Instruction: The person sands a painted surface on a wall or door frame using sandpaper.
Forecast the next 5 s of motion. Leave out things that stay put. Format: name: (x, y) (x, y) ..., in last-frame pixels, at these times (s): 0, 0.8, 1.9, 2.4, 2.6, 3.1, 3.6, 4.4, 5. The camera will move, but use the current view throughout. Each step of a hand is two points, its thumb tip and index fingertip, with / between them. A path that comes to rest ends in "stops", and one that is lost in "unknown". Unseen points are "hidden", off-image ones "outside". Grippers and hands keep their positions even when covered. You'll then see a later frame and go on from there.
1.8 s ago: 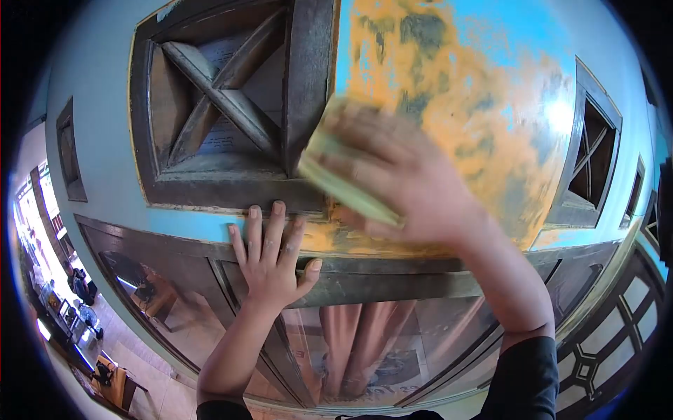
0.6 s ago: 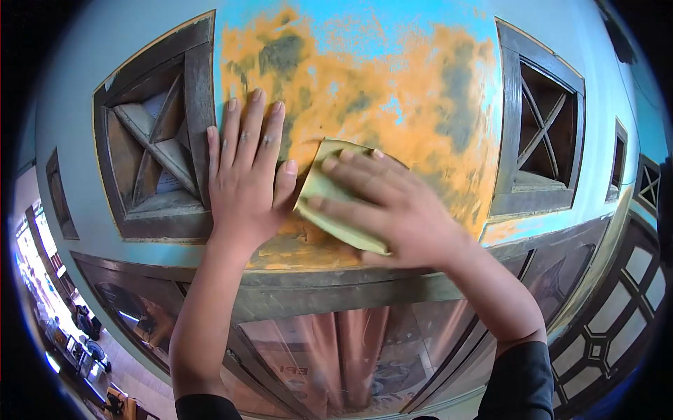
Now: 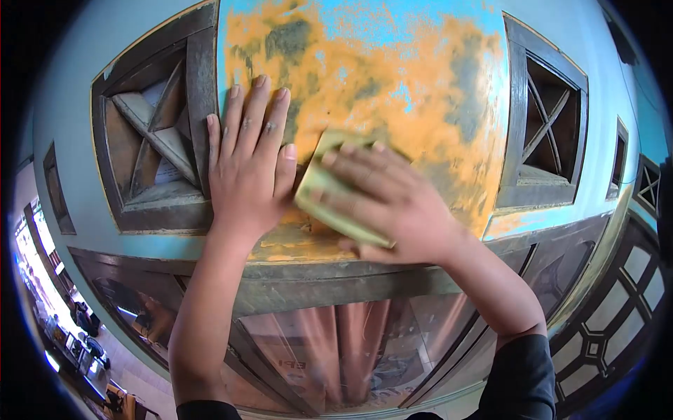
yellow-green sandpaper sheet: (347, 187) (416, 123) (435, 108) (366, 153) (369, 157) (442, 124) (417, 182) (482, 161) (450, 169)
right hand: (352, 235)/(320, 187) (386, 163)/(390, 103) (381, 135)/(404, 71) (348, 206)/(333, 146) (349, 194)/(345, 131) (387, 161)/(399, 98) (379, 228)/(380, 174) (444, 192)/(455, 141) (426, 224)/(414, 167)

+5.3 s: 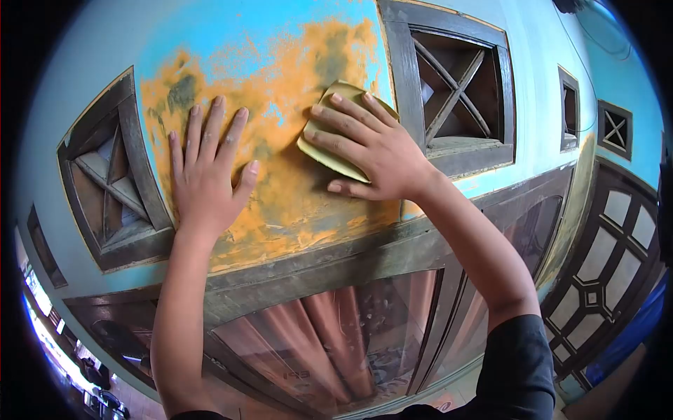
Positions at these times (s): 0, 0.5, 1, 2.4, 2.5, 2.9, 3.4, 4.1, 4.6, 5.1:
yellow-green sandpaper sheet: (345, 130) (363, 87) (375, 117) (311, 160) (343, 98) (360, 79) (325, 102) (334, 98) (291, 132) (312, 143)
left hand: (247, 161)/(244, 109) (246, 160)/(239, 111) (247, 161)/(241, 112) (244, 172)/(239, 123) stops
right hand: (330, 181)/(311, 130) (313, 122)/(347, 53) (323, 152)/(357, 78) (299, 217)/(279, 160) (317, 145)/(317, 81) (327, 117)/(327, 56) (300, 157)/(288, 100) (302, 149)/(298, 94) (333, 167)/(320, 158) (331, 172)/(328, 161)

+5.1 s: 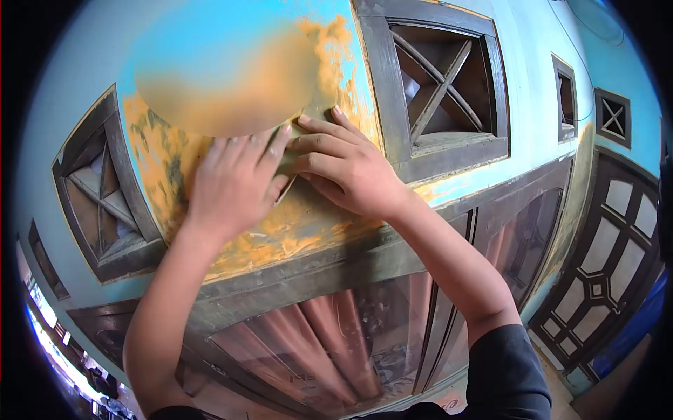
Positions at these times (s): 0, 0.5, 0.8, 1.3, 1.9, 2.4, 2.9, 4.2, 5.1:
yellow-green sandpaper sheet: (288, 149) (275, 160) (254, 135) (221, 94) (190, 53) (240, 56) (269, 68) hidden (213, 62)
left hand: (276, 172)/(287, 126) (283, 174)/(284, 122) (197, 68)/(211, 33) (219, 66)/(208, 29) (227, 47)/(212, 17) (270, 59)/(266, 20) (280, 70)/(286, 33) (237, 57)/(235, 20) (240, 69)/(223, 10)
right hand: (309, 178)/(305, 167) (311, 181)/(302, 165) (318, 167)/(307, 143) (315, 167)/(307, 140) (322, 155)/(314, 128) (320, 157)/(313, 132) (319, 157)/(312, 134) (327, 156)/(320, 130) (328, 160)/(321, 136)

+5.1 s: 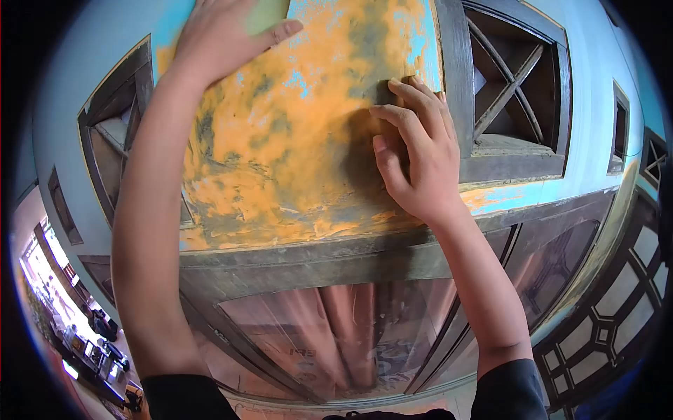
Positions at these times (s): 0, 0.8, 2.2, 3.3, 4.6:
yellow-green sandpaper sheet: (263, 15) (336, 17) (296, 33) (275, 24) (339, 167)
left hand: (294, 25)/outside (366, 20)/outside (325, 48)/outside (299, 11)/outside (363, 223)/(376, 195)
right hand: (383, 141)/(381, 112) (386, 142)/(381, 112) (417, 128)/(435, 89) (414, 128)/(425, 91) (382, 192)/(400, 119)

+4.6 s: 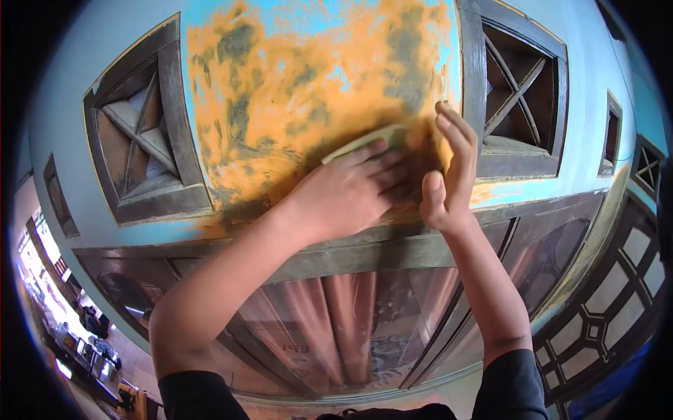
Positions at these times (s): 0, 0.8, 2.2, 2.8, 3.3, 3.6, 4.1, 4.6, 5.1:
yellow-green sandpaper sheet: (368, 157) (340, 74) (452, 210) (439, 216) (479, 214) (482, 219) (509, 213) (508, 218) (502, 221)
left hand: (389, 210)/(401, 184) (244, 192)/(234, 150) (328, 252)/(309, 210) (362, 209)/(354, 158) (401, 233)/(388, 189) (403, 232)/(393, 187) unknown
right hand: (422, 179)/(436, 118) (310, 85)/(307, 42) (424, 219)/(432, 188) (414, 233)/(417, 200) (437, 242)/(460, 193) (437, 252)/(461, 201) (465, 229)/(496, 190) (466, 230)/(493, 196) (464, 231)/(491, 199)

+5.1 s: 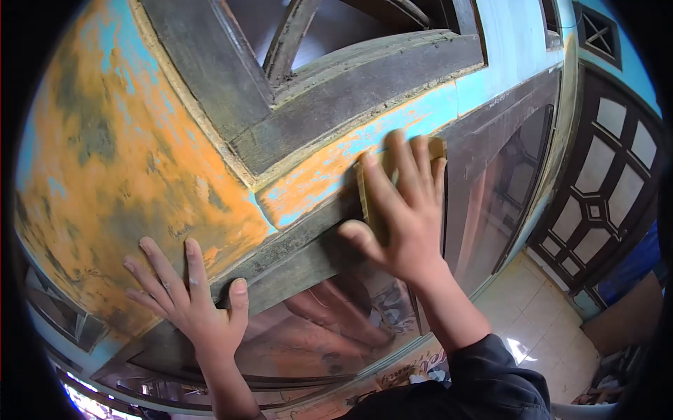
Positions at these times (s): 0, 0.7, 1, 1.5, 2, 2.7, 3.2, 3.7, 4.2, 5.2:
yellow-green sandpaper sheet: (402, 185) (342, 224) (337, 205) (307, 225) (160, 235) (120, 279) (103, 294) (86, 288) (58, 271) (39, 173)
left hand: (237, 278)/(186, 234) (240, 284)/(191, 237) (218, 285)/(168, 239) (99, 259)/(60, 221) (116, 302)/(86, 262) (122, 320)/(88, 288) (112, 318)/(72, 293) (117, 316)/(68, 296) (120, 319)/(69, 296) unknown
right hand: (338, 229)/(366, 156) (300, 276)/(303, 205) (291, 265)/(300, 173) (262, 292)/(252, 208) (168, 300)/(127, 231) (143, 326)/(105, 271) (132, 341)/(97, 301) (121, 340)/(89, 300) (91, 311)/(56, 264) unknown

